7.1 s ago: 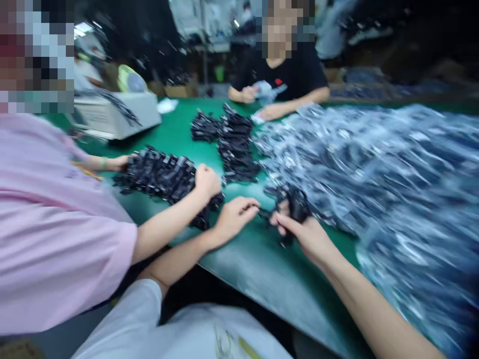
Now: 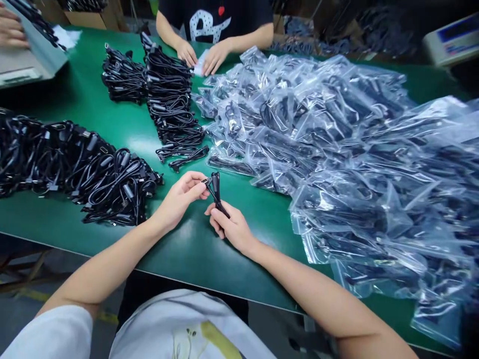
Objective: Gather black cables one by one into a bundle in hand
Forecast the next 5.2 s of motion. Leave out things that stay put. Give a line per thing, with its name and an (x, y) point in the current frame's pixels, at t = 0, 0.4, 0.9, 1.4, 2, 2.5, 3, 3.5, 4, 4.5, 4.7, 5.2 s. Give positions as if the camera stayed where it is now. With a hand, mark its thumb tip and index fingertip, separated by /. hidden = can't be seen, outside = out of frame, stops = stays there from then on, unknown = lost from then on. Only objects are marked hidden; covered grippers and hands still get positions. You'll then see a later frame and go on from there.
coiled black cable: (218, 197) (218, 203) (221, 200) (247, 179) (246, 179) (215, 199) (214, 200) (215, 200) (230, 193) (247, 192) stops
left hand: (209, 185)/(206, 181) (209, 185)/(206, 181) (211, 186)/(206, 180) (223, 213)/(213, 206) (226, 211)/(216, 210) (218, 197)/(207, 195) (213, 194)/(203, 194) (211, 191)/(212, 190) (219, 201)/(210, 189) (236, 235)/(228, 233) (236, 235)/(225, 233) (235, 230)/(225, 231)
right hand: (211, 208)/(208, 215) (211, 208)/(208, 219) (223, 197)/(210, 209) (243, 186)/(229, 187) (243, 188)/(229, 189) (210, 213)/(223, 216) (210, 214)/(223, 218) (209, 214)/(220, 218) (221, 199)/(221, 200) (239, 193)/(238, 193) stops

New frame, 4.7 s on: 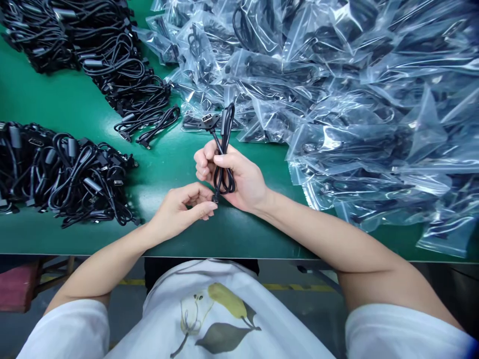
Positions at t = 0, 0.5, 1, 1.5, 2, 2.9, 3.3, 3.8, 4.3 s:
coiled black cable: (223, 153) (221, 151) (220, 158) (218, 185) (220, 173) (213, 175) (208, 181) (207, 181) (212, 170)
coiled black cable: hidden hidden (85, 200) (95, 187) (198, 182) (194, 188) (191, 194) (190, 193) (195, 184)
left hand: (220, 206)/(210, 206) (219, 201)/(210, 203) (93, 202)/(78, 191) (94, 193)/(114, 187) (175, 164)/(173, 150) (186, 175)/(178, 162) (190, 173)/(172, 172) (189, 175)/(172, 166) (184, 171)/(175, 158)
right hand: (212, 158)/(211, 158) (211, 158)/(209, 155) (202, 175)/(209, 168) (186, 187)/(176, 185) (194, 174)/(188, 186) (187, 188)/(188, 196) (179, 199)/(189, 202) (179, 197)/(190, 201) (187, 179)/(189, 187)

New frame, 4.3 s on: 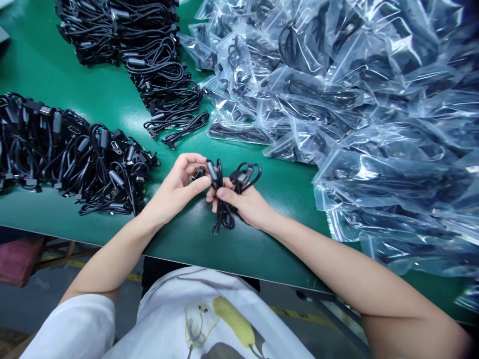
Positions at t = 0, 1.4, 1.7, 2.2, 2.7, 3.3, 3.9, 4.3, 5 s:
coiled black cable: (241, 183) (273, 173) (240, 184) (241, 194) (238, 194) (243, 181) stops
coiled black cable: (220, 194) (257, 187) (234, 196) (235, 203) (229, 205) (234, 188) (234, 189) (235, 188) (232, 191)
coiled black cable: hidden hidden (118, 198) (108, 204) (203, 193) (211, 180) (217, 185) stops
left hand: (213, 179)/(202, 164) (223, 211)/(228, 210) (139, 207)/(119, 190) (99, 221)/(102, 206) (199, 200)/(207, 175) (202, 165)/(197, 146) (204, 164)/(206, 156) (208, 171)/(201, 150) (204, 175)/(194, 151)
right hand: (216, 189)/(212, 195) (229, 185)/(237, 179) (211, 196)/(213, 192) (212, 199)/(213, 191) (218, 200)/(215, 192) (219, 187)/(215, 185) (218, 202)/(224, 196) (221, 194)/(223, 196) (218, 189)/(218, 190)

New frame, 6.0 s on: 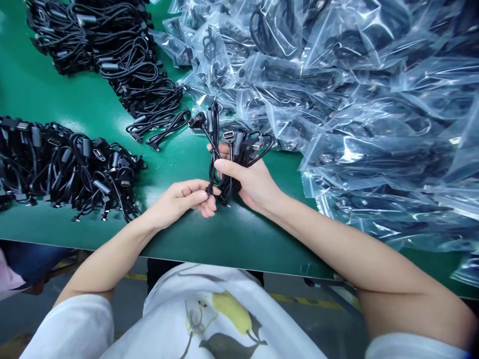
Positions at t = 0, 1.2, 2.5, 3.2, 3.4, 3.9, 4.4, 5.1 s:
coiled black cable: (250, 156) (223, 193) (231, 194) (228, 185) (228, 180) (228, 178) (250, 171) (258, 167)
coiled black cable: (234, 165) (213, 202) (218, 191) (214, 181) (213, 177) (212, 178) (232, 162) (240, 154)
coiled black cable: (213, 150) (207, 202) (208, 194) (206, 183) (205, 181) hidden hidden hidden
coiled black cable: hidden (98, 211) (191, 187) (191, 176) (190, 174) (197, 183) (214, 161) (220, 155)
left hand: (212, 194)/(219, 196) (95, 223)/(91, 203) (174, 164)/(184, 156) (188, 175)/(179, 163) (188, 174)/(177, 159) (185, 170)/(186, 160) (219, 217)/(215, 192) (216, 213)/(215, 182)
right hand: (213, 163)/(213, 150) (196, 205)/(207, 200) (202, 207)/(203, 197) (195, 196)/(205, 186) (195, 193)/(206, 184) (198, 186)/(207, 184) (210, 176)/(221, 168) (215, 170)/(230, 165)

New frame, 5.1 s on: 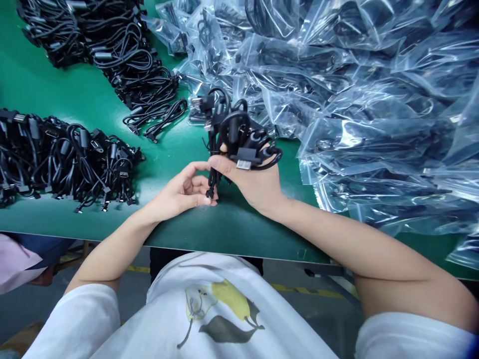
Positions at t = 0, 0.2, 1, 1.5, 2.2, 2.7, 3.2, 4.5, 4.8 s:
coiled black cable: (251, 152) (254, 140) (247, 143) (245, 143) (216, 162) (129, 98) (136, 111) (91, 105) (91, 105)
coiled black cable: (214, 143) (225, 137) (216, 150) (214, 150) (148, 150) (124, 214) (127, 200) (147, 198) (145, 198)
left hand: (212, 201)/(211, 171) (198, 185)/(197, 160) (170, 164)/(166, 158) (169, 164)/(163, 159) (98, 145)/(117, 145) (91, 170)/(133, 160) (105, 164)/(132, 149) (140, 170)/(153, 162) (136, 172)/(149, 162)
right hand: (208, 156)/(224, 152) (215, 142)/(229, 145) (212, 151)/(217, 145) (210, 151)/(217, 150) (199, 161)/(207, 155) (144, 108)/(135, 88) (158, 117)/(127, 99) (159, 185)/(129, 183) (161, 186)/(121, 177)

